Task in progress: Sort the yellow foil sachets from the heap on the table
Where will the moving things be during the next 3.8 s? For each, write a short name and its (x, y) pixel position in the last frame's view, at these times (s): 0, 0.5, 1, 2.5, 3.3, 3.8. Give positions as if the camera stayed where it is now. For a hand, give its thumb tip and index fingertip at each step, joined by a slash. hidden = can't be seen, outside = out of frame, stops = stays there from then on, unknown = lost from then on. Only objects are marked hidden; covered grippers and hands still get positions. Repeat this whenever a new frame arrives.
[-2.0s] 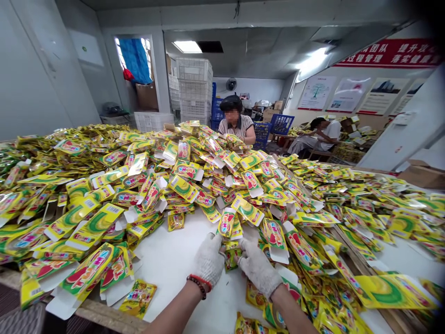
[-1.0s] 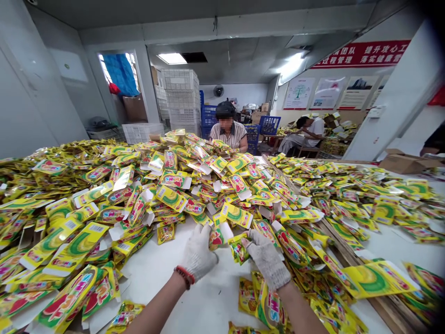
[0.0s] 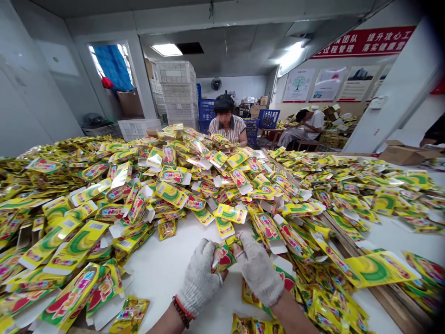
left hand: (221, 268)/(220, 254) (219, 273)/(224, 250) (222, 269)/(221, 253) (242, 244)/(243, 239) (259, 241)/(255, 231) (176, 294)/(195, 283)
right hand: (236, 242)/(233, 242) (240, 243)/(242, 251) (235, 247)/(230, 248) unknown

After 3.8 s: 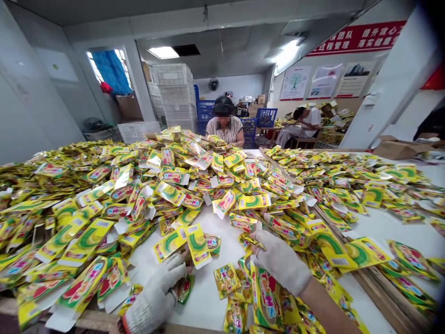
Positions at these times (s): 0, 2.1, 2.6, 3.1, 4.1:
yellow printed snack carton: (198, 245) (212, 273) (214, 282) (223, 286) (222, 291)
small bunch of foil sachets: hidden (238, 269) (238, 271) (238, 270) (233, 284)
green foil sachet: (184, 287) hidden (174, 287) stops
left hand: (178, 281)/(195, 271) (203, 264)/(213, 261) (204, 309)/(210, 269) (216, 313)/(219, 271) (209, 310)/(220, 266)
right hand: (257, 252)/(248, 242) (233, 263)/(231, 254) (235, 263)/(234, 258) (236, 263)/(236, 257) (236, 281)/(236, 290)

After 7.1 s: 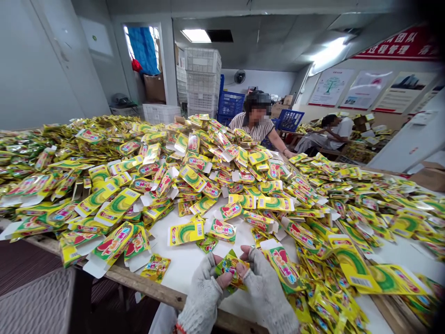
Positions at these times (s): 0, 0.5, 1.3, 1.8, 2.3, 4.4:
yellow printed snack carton: (186, 232) (192, 228) (222, 271) (230, 280) (227, 273) hidden
green foil sachet: (225, 266) (239, 260) (238, 260) hidden hidden hidden
yellow foil sachet: (238, 272) (249, 259) (247, 261) (248, 280) (240, 268) hidden
green foil sachet: (207, 243) (207, 243) (207, 243) (207, 243) (207, 243) (215, 254)
left hand: (235, 271)/(223, 265) (189, 240)/(191, 217) (213, 283)/(221, 250) (213, 295)/(228, 263) (212, 289)/(223, 257) (215, 249)/(216, 250)
right hand: (237, 263)/(238, 253) (241, 252)/(244, 257) (242, 254)/(241, 249) (244, 276)/(243, 282) (242, 269)/(241, 276) (240, 290)/(237, 279)

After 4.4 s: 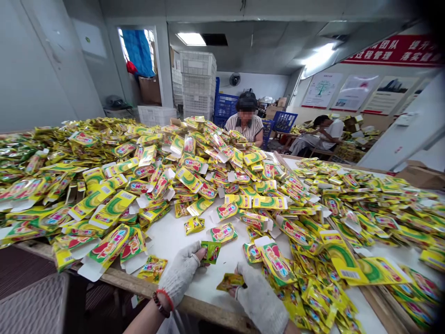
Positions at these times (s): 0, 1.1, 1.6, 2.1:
yellow printed snack carton: (222, 233) (236, 235) (226, 267) (234, 269)
green foil sachet: (210, 251) (257, 254) hidden hidden
yellow foil sachet: (231, 282) (268, 264) (255, 262) (243, 259)
left hand: (211, 248)/(212, 250) (235, 250)/(243, 245) (224, 281)/(226, 252) (230, 284)/(232, 256)
right hand: (236, 288)/(233, 277) (268, 255)/(266, 250) unknown

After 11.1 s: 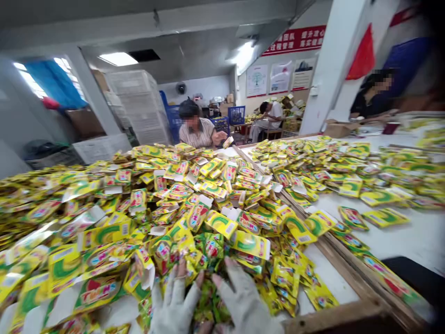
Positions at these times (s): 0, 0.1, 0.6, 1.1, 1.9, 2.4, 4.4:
yellow printed snack carton: (250, 244) (250, 244) (223, 239) (234, 243) (238, 247) stops
yellow foil sachet: hidden hidden hidden hidden (255, 292) hidden (242, 285)
left hand: (201, 318)/(202, 273) (192, 303)/(194, 270) (180, 281)/(187, 272) (207, 286)/(211, 282) (181, 283)/(184, 265) (213, 267)/(217, 259) (188, 245)/(197, 233)
right hand: (220, 324)/(215, 281) (206, 315)/(202, 273) (216, 243)/(214, 241) (245, 258)/(244, 268) (256, 292)/(249, 283) unknown

